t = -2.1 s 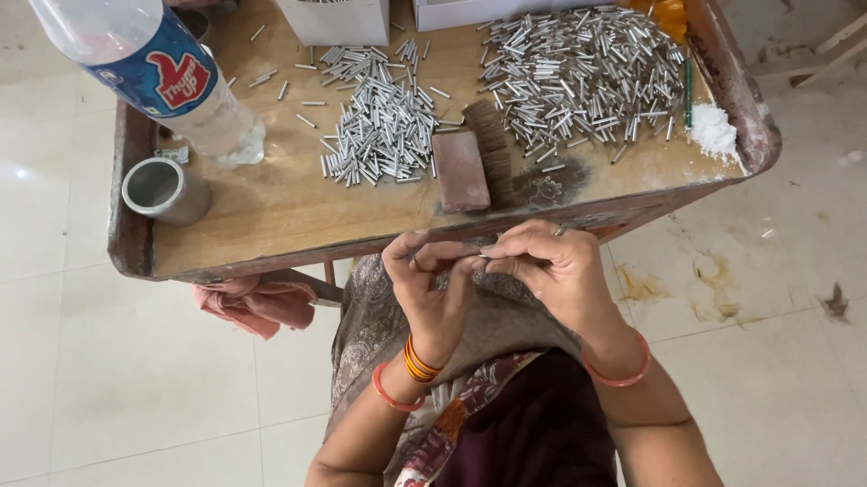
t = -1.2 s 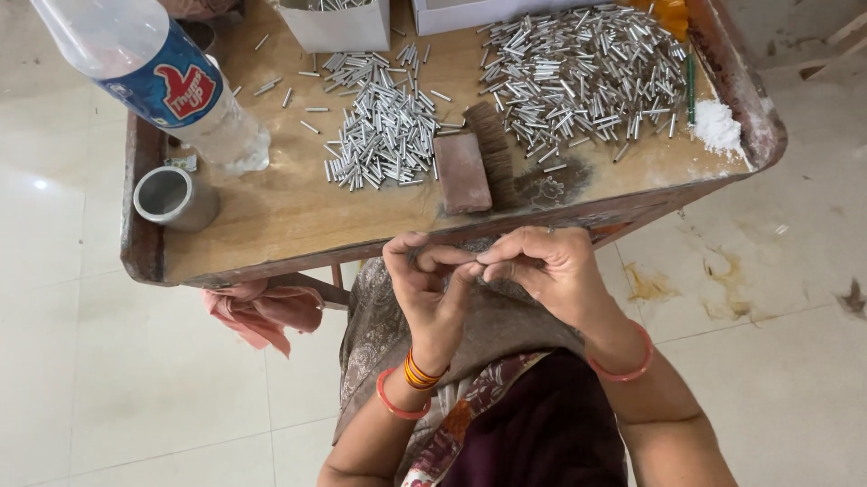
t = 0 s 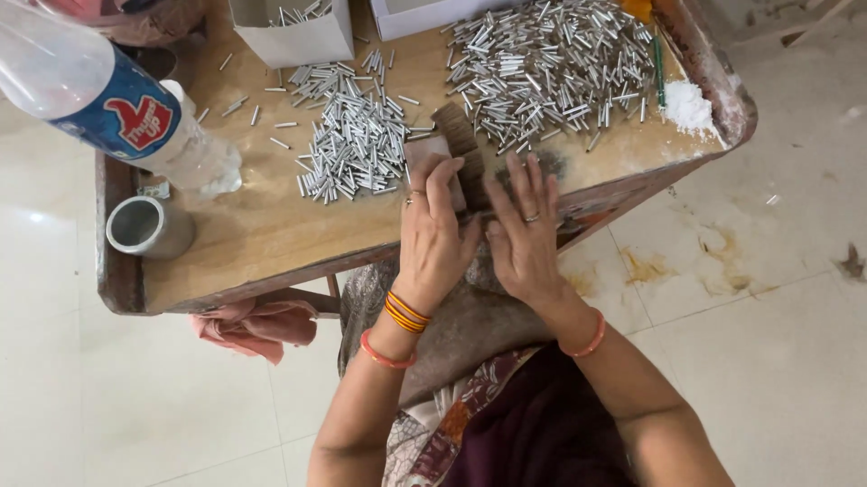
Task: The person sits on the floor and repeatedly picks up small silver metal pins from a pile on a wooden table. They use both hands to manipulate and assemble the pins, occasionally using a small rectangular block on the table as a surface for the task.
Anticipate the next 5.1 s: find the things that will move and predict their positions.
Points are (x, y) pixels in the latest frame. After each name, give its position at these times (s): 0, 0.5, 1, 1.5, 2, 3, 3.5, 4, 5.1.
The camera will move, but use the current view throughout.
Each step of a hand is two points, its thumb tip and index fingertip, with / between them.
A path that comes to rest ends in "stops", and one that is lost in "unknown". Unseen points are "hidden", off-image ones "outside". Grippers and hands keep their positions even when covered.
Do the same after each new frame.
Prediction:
left hand: (473, 219)/(453, 160) (455, 201)/(452, 169) (476, 188)/(470, 164) (478, 197)/(468, 157) (475, 224)/(462, 153) (456, 202)/(448, 167) (474, 191)/(470, 165) (486, 200)/(471, 162) (475, 246)/(454, 215)
right hand: (496, 223)/(495, 174) (490, 192)/(487, 175) (488, 187)/(487, 169) (494, 200)/(488, 181) (502, 198)/(495, 174) (497, 190)/(494, 164) (486, 188)/(484, 171) (528, 190)/(529, 179) (486, 268)/(491, 239)

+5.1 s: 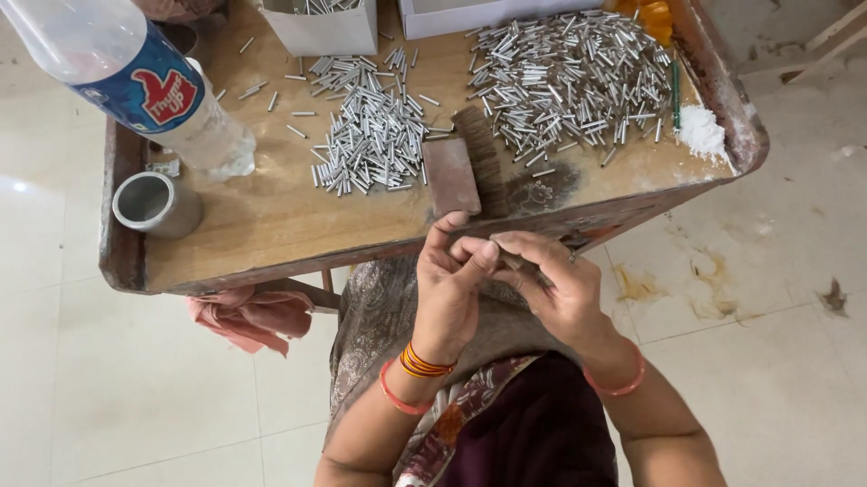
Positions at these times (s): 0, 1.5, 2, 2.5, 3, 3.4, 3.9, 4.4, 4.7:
left hand: (488, 248)/(468, 215) (486, 263)/(440, 230) (469, 255)/(430, 246) (466, 264)/(417, 245) (471, 265)/(423, 245) (493, 232)/(463, 176) (484, 210)/(484, 180) (494, 199)/(489, 185) (498, 213)/(488, 165)
right hand: (500, 271)/(508, 242) (511, 252)/(508, 247) (499, 262)/(498, 243) (487, 269)/(486, 255) (492, 269)/(491, 257) (549, 179)/(552, 132) (508, 208)/(503, 194) (507, 199)/(511, 184) (542, 209)/(544, 193)

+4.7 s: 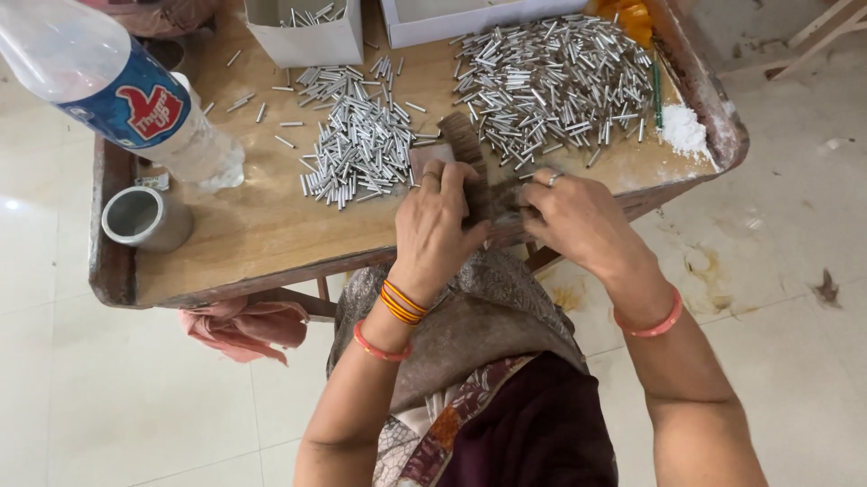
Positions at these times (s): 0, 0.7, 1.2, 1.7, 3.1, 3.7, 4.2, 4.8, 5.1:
left hand: (483, 221)/(471, 174) (497, 254)/(463, 210) (469, 263)/(454, 231) (389, 213)/(389, 211) (458, 270)/(410, 250) (461, 275)/(411, 249) (478, 230)/(441, 184) (471, 218)/(472, 190) (479, 210)/(474, 192)
right hand: (528, 215)/(528, 200) (507, 260)/(512, 252) (488, 257)/(488, 252) (524, 209)/(522, 208) (480, 279)/(478, 263) (480, 281)/(477, 263) (533, 192)/(546, 141) (494, 216)/(486, 204) (489, 214)/(490, 196)

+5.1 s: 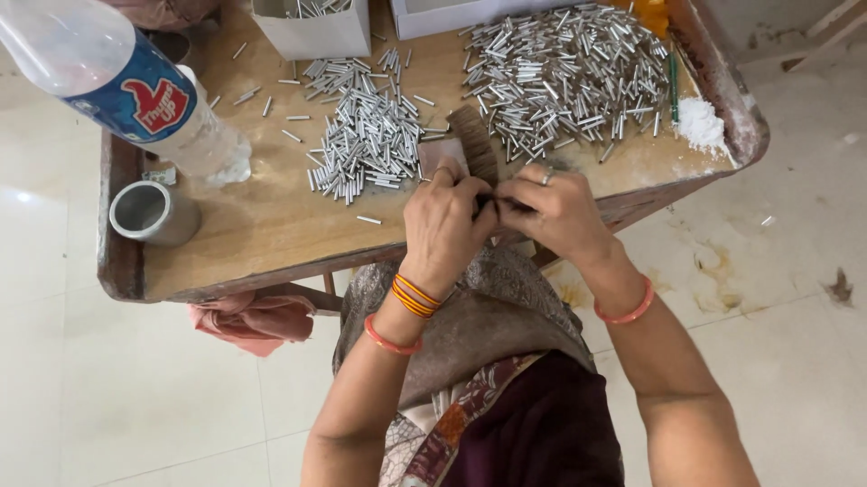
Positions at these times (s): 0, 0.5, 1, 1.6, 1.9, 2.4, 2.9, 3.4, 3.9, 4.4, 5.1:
small silver metal pin: (368, 219) (368, 219) (368, 219) (368, 219) (373, 226) (478, 248) (496, 261) (489, 262) (475, 264) (477, 270) (470, 264)
left hand: (489, 204)/(485, 186) (495, 217)/(484, 173) (502, 256)/(480, 211) (481, 258)/(467, 228) (377, 226)/(376, 214) (466, 255)/(465, 245) (488, 269)/(439, 239) (473, 262)/(431, 251) (465, 268)/(420, 251) (463, 273)/(414, 253) (463, 269)/(421, 245)
right hand: (500, 208)/(501, 190) (535, 215)/(538, 195) (524, 249)/(529, 235) (500, 261)/(499, 251) (549, 191)/(546, 191) (519, 249)/(516, 244) (509, 258)/(507, 253) (501, 268)/(500, 253) (487, 276)/(482, 260) (486, 284)/(481, 252) (478, 286)/(496, 240)

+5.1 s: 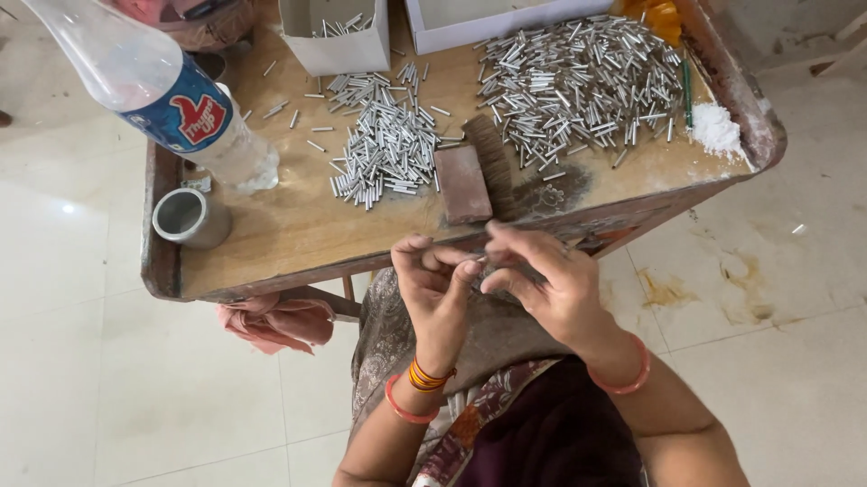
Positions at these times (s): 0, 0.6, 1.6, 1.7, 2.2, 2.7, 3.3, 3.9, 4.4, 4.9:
small silver metal pin: hidden hidden hidden hidden hidden hidden hidden (405, 197) (474, 228) (499, 249)
left hand: (473, 262)/(433, 239) (473, 238)/(443, 212) (487, 208)/(495, 180) (491, 207)/(498, 179) (498, 205)/(493, 192) (491, 229)/(477, 199) (501, 235)/(474, 201) (407, 199)/(408, 189) (463, 229)/(462, 220) (492, 255)/(445, 223)
right hand: (487, 278)/(505, 232) (539, 205)/(561, 169) (516, 212)/(509, 196) (514, 210)/(510, 190) (521, 198)/(528, 186) (540, 212)/(543, 191) (507, 258)/(518, 226) (538, 195)/(536, 193) (529, 226)/(525, 224) (509, 247)/(510, 242)

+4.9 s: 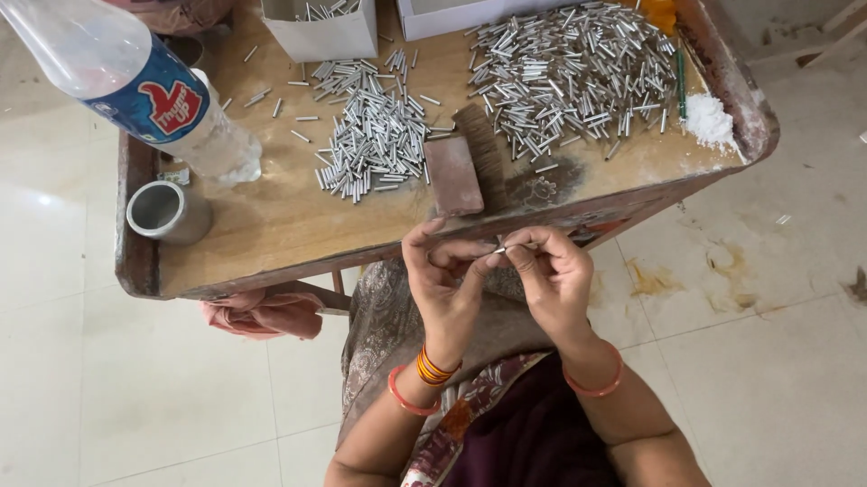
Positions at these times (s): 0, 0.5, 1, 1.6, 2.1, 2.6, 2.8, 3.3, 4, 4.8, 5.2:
small silver metal pin: (500, 250) (489, 256) (486, 264) (493, 224) hidden hidden hidden hidden hidden hidden hidden
left hand: (492, 256)/(443, 222) (474, 255)/(433, 237) (480, 267)/(428, 239) (452, 241)/(436, 224) (492, 210)/(475, 156) (487, 210)/(493, 179) (491, 201)/(492, 179) (497, 201)/(493, 186) (500, 260)/(482, 214) (487, 254)/(473, 221) (395, 173)/(388, 169)
right hand: (511, 248)/(511, 243) (497, 265)/(496, 239) (495, 274)/(494, 258) (514, 226)/(518, 200) (550, 201)/(545, 150) (515, 210)/(508, 194) (509, 201)/(511, 190) (530, 196)/(538, 187) (527, 239)/(530, 228) (503, 252)/(504, 243) (530, 173)/(529, 170)

